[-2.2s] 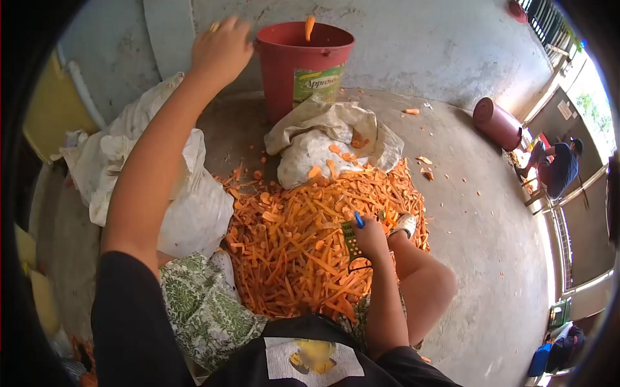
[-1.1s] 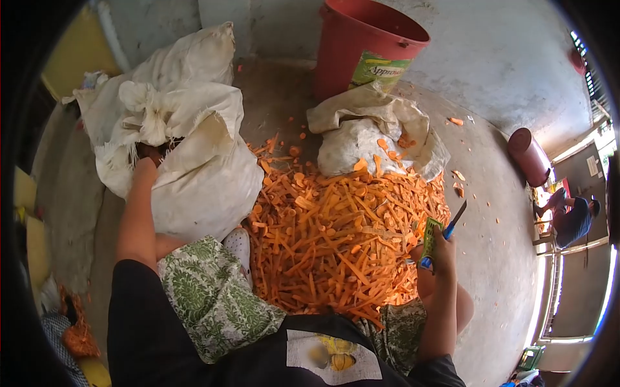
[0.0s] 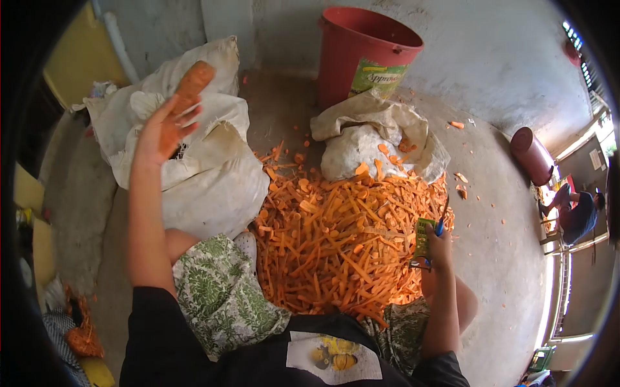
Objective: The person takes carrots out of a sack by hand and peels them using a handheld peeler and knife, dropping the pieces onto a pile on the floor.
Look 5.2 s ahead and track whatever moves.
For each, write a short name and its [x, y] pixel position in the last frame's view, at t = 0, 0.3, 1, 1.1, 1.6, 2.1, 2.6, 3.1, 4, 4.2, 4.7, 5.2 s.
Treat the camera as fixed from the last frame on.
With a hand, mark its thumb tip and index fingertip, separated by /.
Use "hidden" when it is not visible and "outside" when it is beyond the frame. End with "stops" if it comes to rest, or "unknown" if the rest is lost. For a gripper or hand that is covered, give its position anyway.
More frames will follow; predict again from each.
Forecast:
green handheld peeler: [422, 241] [417, 245] [392, 253] [390, 254] [383, 260] [379, 259] [378, 259] [376, 263] [416, 231] [377, 261] [389, 256] [393, 256]
blue-handled knife: [442, 220] [439, 223] [429, 233] [421, 235] [409, 245] [406, 245] [405, 246] [401, 250] [446, 225] [401, 251] [422, 245] [428, 246]
short carrot: [192, 85] [315, 147] [374, 275] [374, 276] [369, 282] [363, 282] [362, 282] [361, 287] [370, 278] [360, 283] [362, 277] [366, 277]
left hand: [172, 95]/[189, 95] [296, 123]/[309, 132] [373, 245]/[390, 252] [374, 248]/[389, 254] [378, 254]/[386, 262] [371, 249]/[385, 262] [367, 246]/[381, 264] [371, 252]/[381, 269] [373, 254]/[384, 269] [372, 251]/[382, 263] [371, 247]/[384, 262] [374, 254]/[382, 267]
right hand: [429, 223]/[426, 231] [423, 227]/[421, 237] [412, 229]/[407, 244] [407, 231]/[403, 244] [404, 238]/[398, 237] [396, 239]/[394, 240] [397, 238]/[392, 245] [399, 242]/[394, 247] [436, 220]/[426, 220] [397, 241]/[393, 250] [411, 237]/[404, 241] [418, 236]/[408, 236]

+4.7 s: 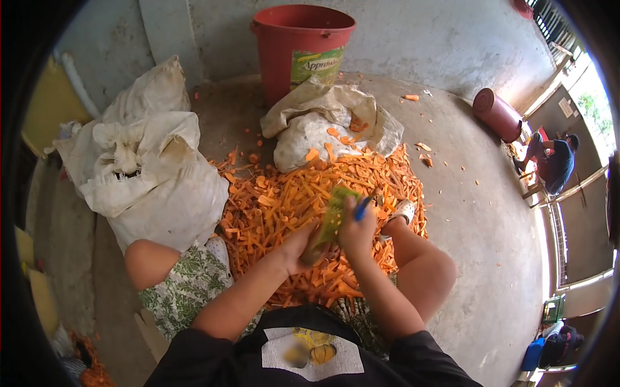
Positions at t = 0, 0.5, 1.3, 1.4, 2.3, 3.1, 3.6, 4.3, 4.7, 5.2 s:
green handheld peeler: [332, 222] [337, 221] [336, 215] [371, 193] [327, 224] [329, 224] [372, 195] [330, 248] [329, 260] [323, 237]
blue-handled knife: [365, 203] [372, 203] [364, 202] [397, 186] [351, 208] [353, 206] [401, 182] [322, 218] [324, 214] [326, 208]
short carrot: [315, 250] [319, 250] [321, 255] [329, 260] [321, 252] [324, 252] [323, 245] [307, 215] [326, 233] [305, 212]
left hand: [317, 218]/[335, 231] [322, 225]/[333, 237] [322, 225]/[334, 239] [330, 232]/[344, 250] [319, 222]/[335, 230] [324, 225]/[337, 234] [329, 230]/[336, 238] [318, 225]/[311, 210] [335, 241]/[335, 221] [308, 228]/[301, 209]
right hand: [349, 197]/[346, 204] [356, 195]/[349, 198] [354, 194]/[353, 204] [387, 180]/[383, 189] [340, 207]/[346, 208] [343, 200]/[348, 211] [389, 179]/[383, 189] [326, 226]/[333, 227] [305, 227]/[307, 224] [330, 217]/[336, 220]

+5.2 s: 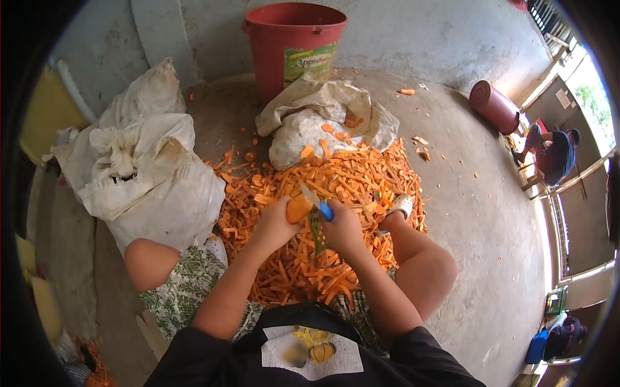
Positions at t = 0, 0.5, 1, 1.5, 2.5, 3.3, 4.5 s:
green handheld peeler: [317, 233] [324, 241] [375, 207] [373, 207] [355, 210] [346, 210] [356, 203]
blue-handled knife: [320, 204] [320, 211] [389, 181] [385, 182] [364, 187] [352, 188] [380, 180]
short carrot: [298, 208] [300, 212] [296, 251] outside hidden hidden hidden
left hand: [302, 224]/[295, 206] [302, 225]/[298, 212] [297, 265]/[285, 248] outside [140, 183]/[137, 189] [142, 189]/[136, 188] [293, 186]/[310, 193]
right hand: [324, 212]/[330, 215] [326, 218]/[330, 218] [381, 187]/[383, 197] [378, 186]/[382, 194] [357, 189]/[363, 199] [347, 192]/[353, 198] [366, 184]/[365, 196]

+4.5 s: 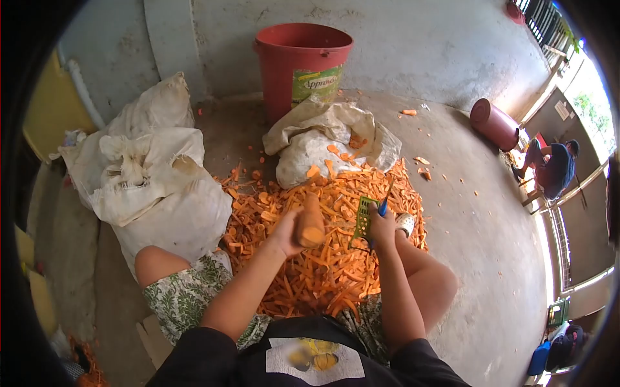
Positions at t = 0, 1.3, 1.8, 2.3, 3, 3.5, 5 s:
green handheld peeler: [363, 222] [332, 233] [379, 207] [337, 225] [336, 227] [327, 234] [326, 233]
blue-handled knife: [386, 200] [358, 215] [405, 200] [357, 211] [356, 211] [351, 219] [345, 215]
large thick carrot: [310, 222] [324, 257] [335, 258] [323, 260] stops
left hand: [304, 205]/[320, 212] [325, 226]/[341, 236] [337, 239]/[347, 253] [327, 234]/[337, 245] [329, 235]/[338, 245] [325, 227]/[338, 235] [325, 225]/[336, 233]
right hand: [372, 204]/[371, 215] [350, 209]/[345, 217] [396, 196]/[388, 202] [350, 210]/[353, 216] [350, 212]/[353, 215] [345, 213]/[346, 220] [338, 220]/[344, 218]

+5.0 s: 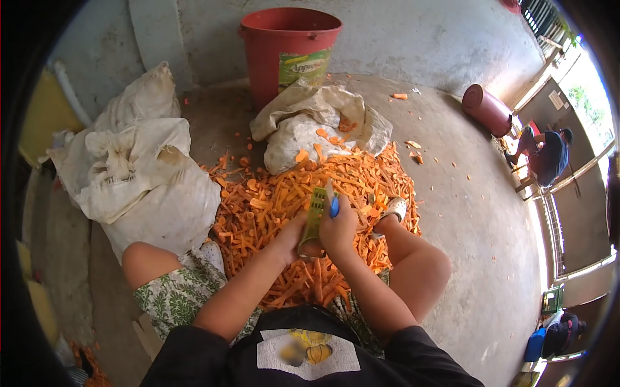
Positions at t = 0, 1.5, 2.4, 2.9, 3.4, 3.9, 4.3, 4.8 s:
green handheld peeler: [314, 221] [322, 214] [324, 215] [379, 192] [321, 221] [380, 192] [332, 237] [331, 239]
blue-handled knife: [333, 201] [341, 193] [352, 198] [402, 187] [346, 202] [404, 186] [327, 207] [328, 209]
large thick carrot: [311, 246] [313, 246] [310, 241] [327, 246] [314, 248] [317, 242] [301, 208] [307, 226]
left hand: [312, 212]/[324, 220] [315, 216]/[327, 226] [309, 211]/[324, 219] [330, 230]/[339, 239] [316, 215]/[330, 223] [322, 225]/[329, 234] [308, 222]/[297, 207] [316, 242]/[312, 229]
right hand: [327, 206]/[332, 204] [336, 196]/[340, 206] [341, 195]/[338, 203] [394, 184]/[388, 192] [335, 200]/[338, 207] [395, 183]/[389, 191] [332, 217]/[337, 221] [330, 219]/[332, 222]

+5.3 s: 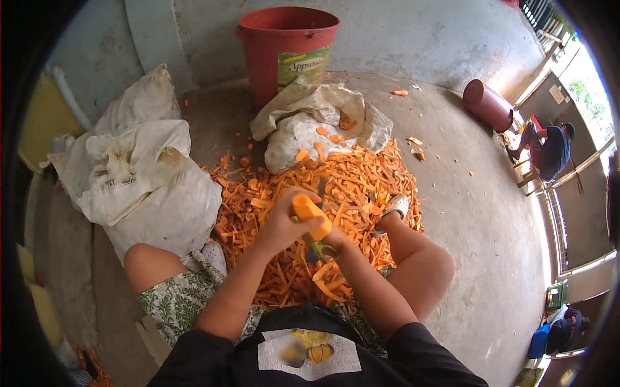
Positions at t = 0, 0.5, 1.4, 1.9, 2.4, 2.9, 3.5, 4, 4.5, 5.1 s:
green handheld peeler: [316, 247] [332, 238] [327, 231] [353, 217] [392, 225] [382, 221] [364, 219] [346, 208] [340, 208] [340, 209]
blue-handled knife: [322, 190] [328, 199] [322, 205] [357, 192] [404, 194] [395, 190] [372, 192] [355, 185] [345, 185] [345, 188]
large thick carrot: [311, 216] [308, 210] [304, 208] [299, 207] [270, 238] [298, 17] hidden hidden hidden hidden
left hand: [321, 220]/[317, 204] [311, 233]/[304, 208] [304, 225]/[297, 205] [306, 229]/[305, 207] [253, 246]/[250, 234] [218, 55]/[216, 52] [155, 209]/[152, 213] [131, 198]/[129, 195] [124, 209]/[116, 203] [118, 207]/[108, 206]
right hand: [301, 218]/[294, 209] [331, 209]/[335, 210] [332, 213]/[335, 215] [359, 204]/[362, 208] [393, 199]/[390, 208] [384, 199]/[385, 207] [364, 198]/[368, 208] [345, 190]/[348, 198] [339, 190]/[344, 198] [337, 193]/[344, 199]

